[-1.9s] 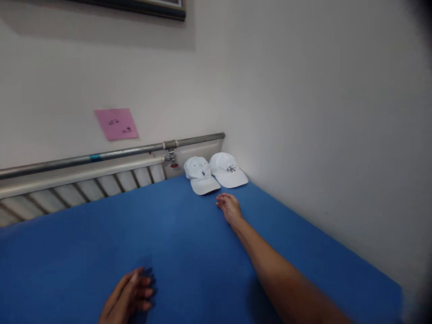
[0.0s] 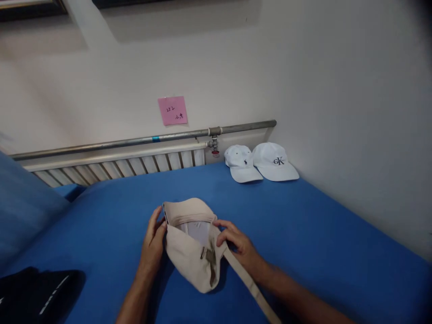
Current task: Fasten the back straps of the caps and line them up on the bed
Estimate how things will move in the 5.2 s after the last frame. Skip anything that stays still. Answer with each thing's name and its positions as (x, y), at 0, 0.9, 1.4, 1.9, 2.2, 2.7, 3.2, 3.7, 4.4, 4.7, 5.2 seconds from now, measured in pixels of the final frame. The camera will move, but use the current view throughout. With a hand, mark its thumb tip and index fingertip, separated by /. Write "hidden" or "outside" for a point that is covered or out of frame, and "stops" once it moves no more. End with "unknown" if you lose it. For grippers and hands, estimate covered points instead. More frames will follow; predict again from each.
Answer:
left hand: (166, 222)/(161, 207) (180, 239)/(183, 240) (179, 237)/(183, 238) (174, 238)/(174, 239) (176, 239)/(175, 240) (178, 243)/(179, 243) (181, 241)/(183, 241) (184, 240)/(184, 241) (186, 246)/(185, 244) stops
right hand: (221, 245)/(221, 248) (227, 251)/(226, 259) (191, 274)/(181, 274) (195, 232)/(198, 234) (193, 237)/(196, 242) (188, 246)/(189, 250) (189, 247)/(190, 251) (191, 245)/(191, 246) (191, 252)/(189, 243) (194, 253)/(189, 241) (194, 255)/(190, 244)

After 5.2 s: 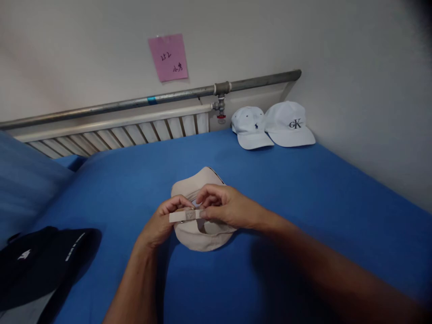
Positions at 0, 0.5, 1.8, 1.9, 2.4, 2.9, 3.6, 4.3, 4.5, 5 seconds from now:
beige baseball cap: (204, 209) (203, 209) (204, 211) (204, 211) (204, 211) (205, 211) (199, 216) (199, 221) stops
left hand: (192, 210)/(191, 209) (194, 210)/(193, 210) (193, 225)/(185, 224) (193, 225)/(185, 223) (193, 221)/(188, 222) (190, 223)/(194, 216) (188, 221)/(188, 220) (185, 224)/(187, 225) (180, 225)/(186, 225) (178, 228)/(181, 209)
right hand: (201, 216)/(197, 207) (199, 215)/(199, 209) (193, 224)/(203, 225) (193, 224)/(203, 225) (195, 217)/(205, 221) (206, 212)/(213, 214) (201, 218)/(206, 220) (201, 232)/(181, 231) (201, 226)/(184, 226) (201, 219)/(186, 216)

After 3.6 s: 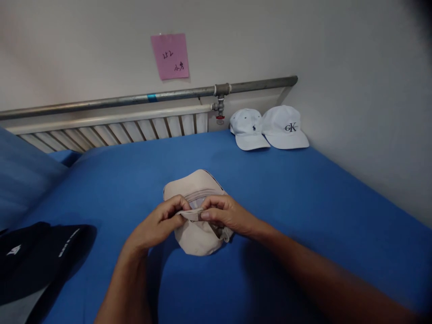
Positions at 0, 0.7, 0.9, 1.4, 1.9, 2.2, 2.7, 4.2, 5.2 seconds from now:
left hand: (187, 216)/(188, 216) (185, 219)/(186, 220) (180, 220)/(185, 221) (178, 222)/(181, 204) (184, 209)/(181, 201) (184, 210)/(181, 202) (184, 211)/(179, 203) (189, 209)/(184, 206) (191, 210)/(186, 207)
right hand: (200, 214)/(205, 215) (200, 227)/(181, 225) (201, 221)/(183, 221) (201, 215)/(186, 210) (200, 218)/(184, 217) (194, 224)/(193, 221) (198, 215)/(200, 217) (195, 211)/(195, 200) (197, 210)/(197, 211)

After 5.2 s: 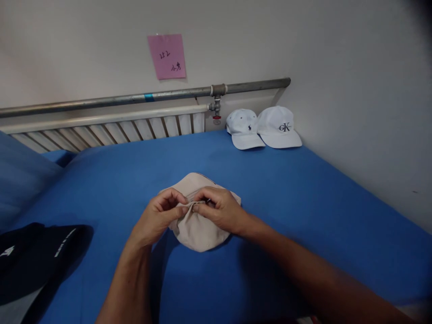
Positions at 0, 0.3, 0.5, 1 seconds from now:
beige baseball cap: (201, 212) (202, 215) (205, 214) (215, 213)
left hand: (189, 207)/(184, 204) (190, 216)/(186, 210) (191, 213)/(187, 207) (212, 209)/(209, 208)
right hand: (195, 207)/(195, 208) (197, 218)/(196, 216) (203, 217)/(200, 217) (227, 214)/(220, 220)

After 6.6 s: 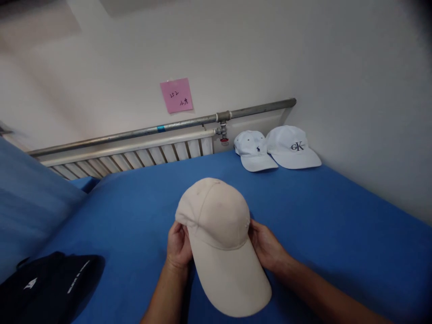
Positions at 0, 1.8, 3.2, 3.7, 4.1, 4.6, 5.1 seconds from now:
beige baseball cap: (222, 242) (228, 261) (193, 267) (193, 269) (209, 240) (213, 230) (225, 249)
right hand: (239, 218)/(236, 222) (251, 209)/(234, 219) (245, 262)/(231, 249) (245, 273)/(231, 260) (246, 243)/(238, 230) (240, 237)/(236, 221) (257, 208)/(249, 207)

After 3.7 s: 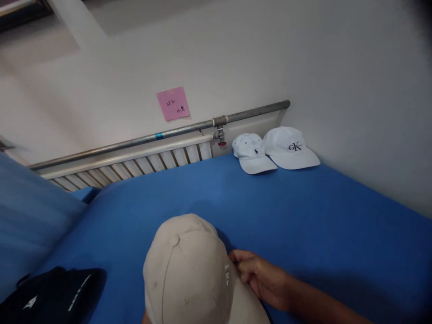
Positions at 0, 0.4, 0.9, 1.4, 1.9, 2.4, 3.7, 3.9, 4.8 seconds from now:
beige baseball cap: (196, 278) (211, 247) (215, 236) (227, 256) (232, 257) (233, 254) (216, 176) (217, 166) (224, 163)
right hand: (249, 281)/(234, 267) (249, 249)/(240, 235) (242, 242)/(237, 226) (258, 212)/(249, 211) (261, 206)/(253, 204) (262, 204)/(254, 204) (238, 199)/(241, 197) (232, 185)/(236, 184) (238, 175)/(236, 176)

